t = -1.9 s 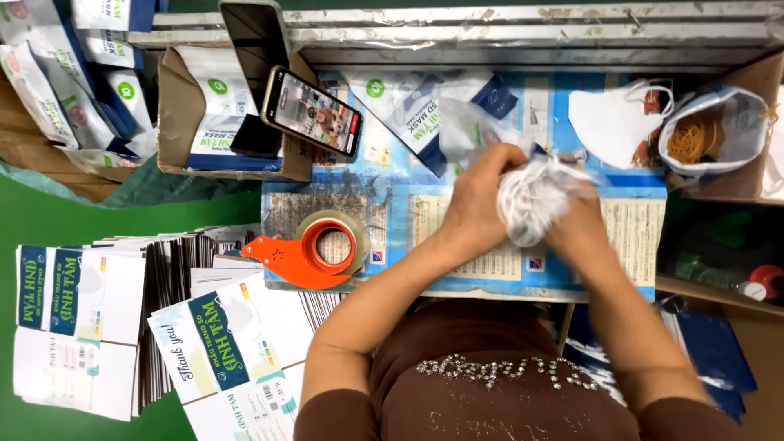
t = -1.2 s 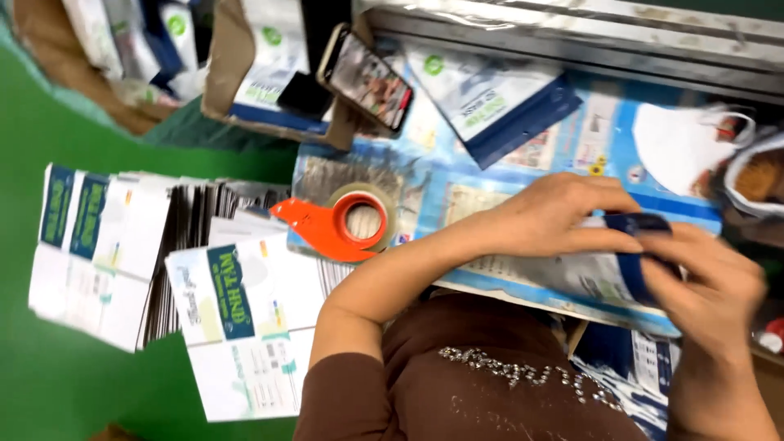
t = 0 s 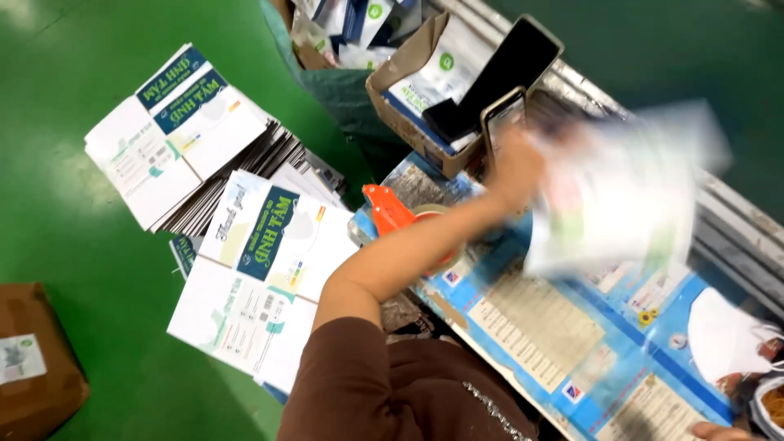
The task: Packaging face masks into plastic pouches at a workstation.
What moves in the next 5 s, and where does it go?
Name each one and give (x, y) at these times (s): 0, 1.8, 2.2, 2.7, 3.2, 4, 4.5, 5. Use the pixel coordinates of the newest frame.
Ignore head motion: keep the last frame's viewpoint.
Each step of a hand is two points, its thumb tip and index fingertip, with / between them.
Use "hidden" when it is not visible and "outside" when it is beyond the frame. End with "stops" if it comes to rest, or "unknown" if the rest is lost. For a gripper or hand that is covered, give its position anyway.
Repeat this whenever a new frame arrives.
stack of white face masks: hidden hidden hidden hidden outside outside (615, 320) (691, 427)
left hand: (561, 122)/(554, 114) (623, 300)/(630, 242) (612, 270)/(611, 225) (596, 247)/(586, 217) (596, 246)/(587, 217) (603, 253)/(591, 213) (589, 342)/(617, 292) (584, 361)/(612, 326)

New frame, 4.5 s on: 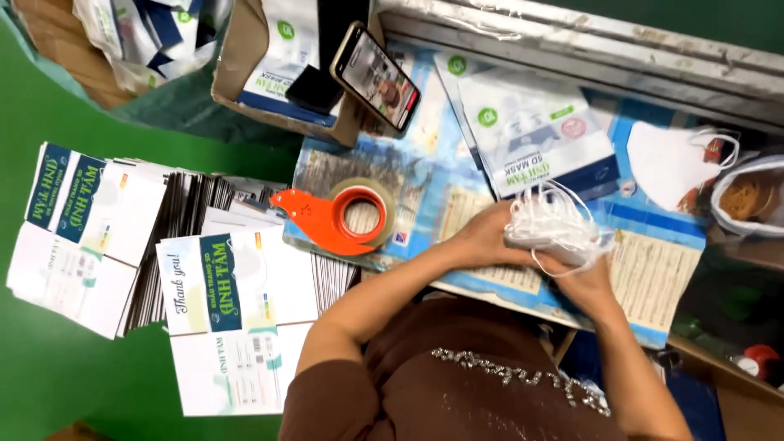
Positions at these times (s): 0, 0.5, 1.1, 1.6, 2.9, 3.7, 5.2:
stack of white face masks: (551, 229) (658, 287) (555, 295) (639, 233) hidden hidden hidden
white and blue mask pouch: (539, 135) (539, 135) (539, 135) (534, 150) (562, 225) (631, 251) hidden
left hand: (534, 268)/(537, 207) (534, 292)/(548, 241) (553, 269)/(561, 258) (536, 200)/(542, 196) (606, 282)/(605, 255) (632, 247)/(629, 236) (550, 215)/(539, 164)
right hand: (539, 260)/(556, 235) (585, 301)/(593, 273) (566, 290)/(568, 259) (599, 239)/(603, 223) (571, 259)/(583, 232) (622, 265)/(628, 259) (718, 13)/outside

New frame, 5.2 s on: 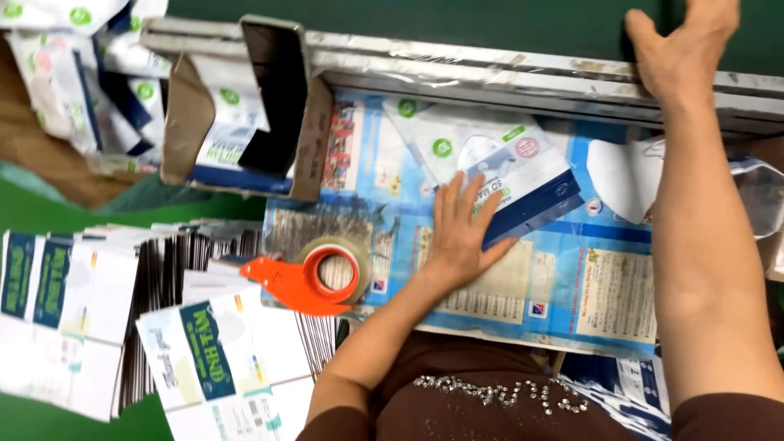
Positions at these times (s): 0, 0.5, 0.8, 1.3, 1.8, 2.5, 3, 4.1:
left hand: (512, 241)/(495, 193) (485, 214)/(445, 169) (475, 212)/(435, 170) (461, 211)/(429, 176) (453, 207)/(430, 182) (448, 212)/(421, 185) stops
right hand: (644, 29)/outside (641, 39)/(665, 2) (638, 28)/outside (649, 36)/outside (664, 35)/outside (642, 45)/outside (634, 54)/outside outside

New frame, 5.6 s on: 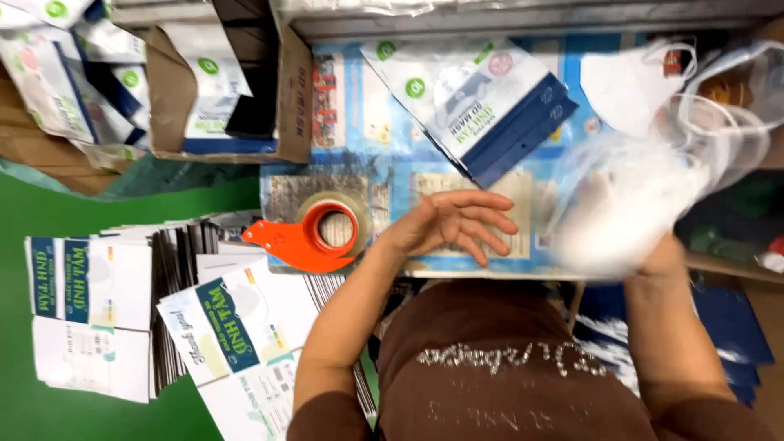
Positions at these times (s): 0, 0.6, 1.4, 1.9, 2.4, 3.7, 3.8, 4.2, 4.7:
stack of white face masks: (625, 208) (539, 252) (637, 142) (636, 170) hidden hidden hidden hidden hidden
white and blue mask pouch: (486, 107) (486, 107) (497, 100) (517, 101) (523, 153) (536, 183) (469, 86) (299, 85) (113, 83)
left hand: (482, 234)/(495, 188) (516, 230)/(528, 211) (515, 145)/(516, 144) (543, 169)/(539, 162) (575, 237)/(579, 203) (488, 149)/(482, 147) (378, 97)/(382, 92) (432, 152)/(436, 145) (538, 226)/(537, 222)
right hand: (537, 246)/(542, 205) (528, 247)/(527, 206) (560, 168)/(562, 147) (560, 172)/(557, 151) (599, 194)/(593, 182) (659, 194)/(638, 216) (658, 186)/(640, 226) (627, 114)/(631, 116) outside

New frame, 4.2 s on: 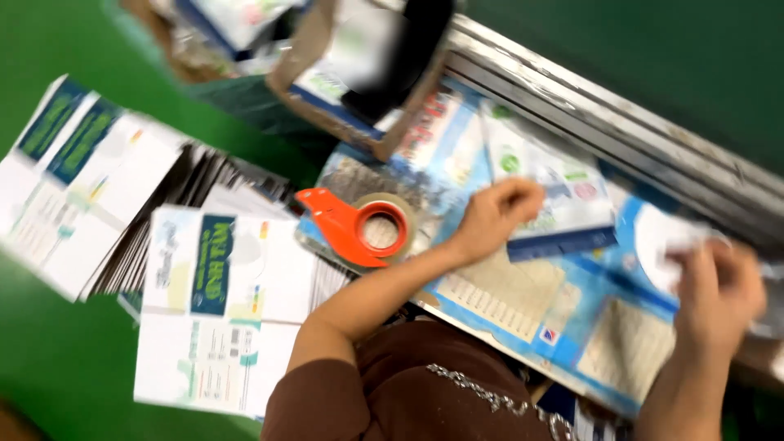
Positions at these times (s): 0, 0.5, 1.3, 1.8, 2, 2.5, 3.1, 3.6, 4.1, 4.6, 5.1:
white and blue mask pouch: (427, 91) outside stops
stack of white face masks: hidden outside outside outside outside outside outside outside outside outside (606, 239)
left hand: (531, 197)/(534, 193) (574, 304)/(575, 301) (574, 309)/(576, 305) (575, 310)/(575, 306) (572, 309)/(573, 306) (572, 309)/(572, 304) (576, 308)/(576, 304) (561, 304)/(560, 300) (566, 306)/(565, 303) (571, 309)/(567, 307) (566, 249)/(568, 217)
right hand: (697, 246)/(699, 249) (740, 111)/outside (746, 123)/outside (746, 122)/outside (744, 121)/outside (741, 121)/outside (741, 123)/outside (723, 127)/(777, 103) (706, 126)/(766, 87) outside (592, 279)/(622, 227)

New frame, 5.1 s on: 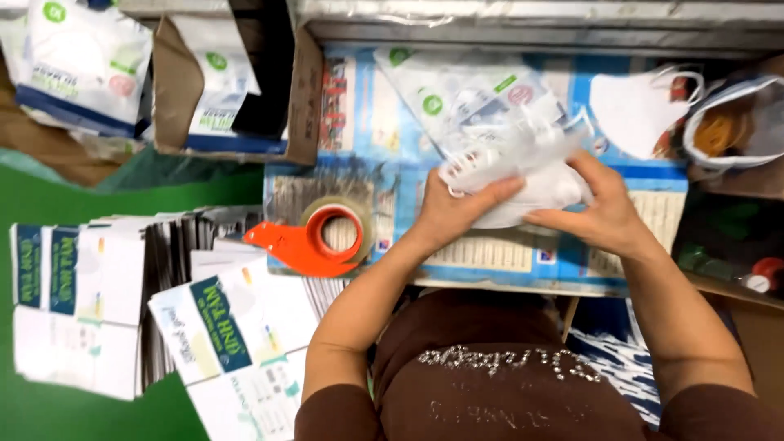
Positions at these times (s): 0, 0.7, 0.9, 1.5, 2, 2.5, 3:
stack of white face masks: (521, 178) (517, 226) (507, 206) (491, 212) (491, 212) (493, 221) (545, 277)
single white face mask: outside outside outside (437, 65) (490, 146) hidden hidden
left hand: (503, 191)/(494, 156) (506, 245)/(506, 207) (491, 223)/(495, 211) (478, 228)/(480, 215) (475, 224)/(477, 208) (476, 229)/(480, 223) (511, 263)/(535, 242)
right hand: (537, 212)/(547, 145) (535, 225)/(535, 191) (538, 205)/(555, 154) (447, 86)/(461, 37) (491, 144)/(493, 140) (537, 255)/(517, 232) (523, 253)/(522, 200)

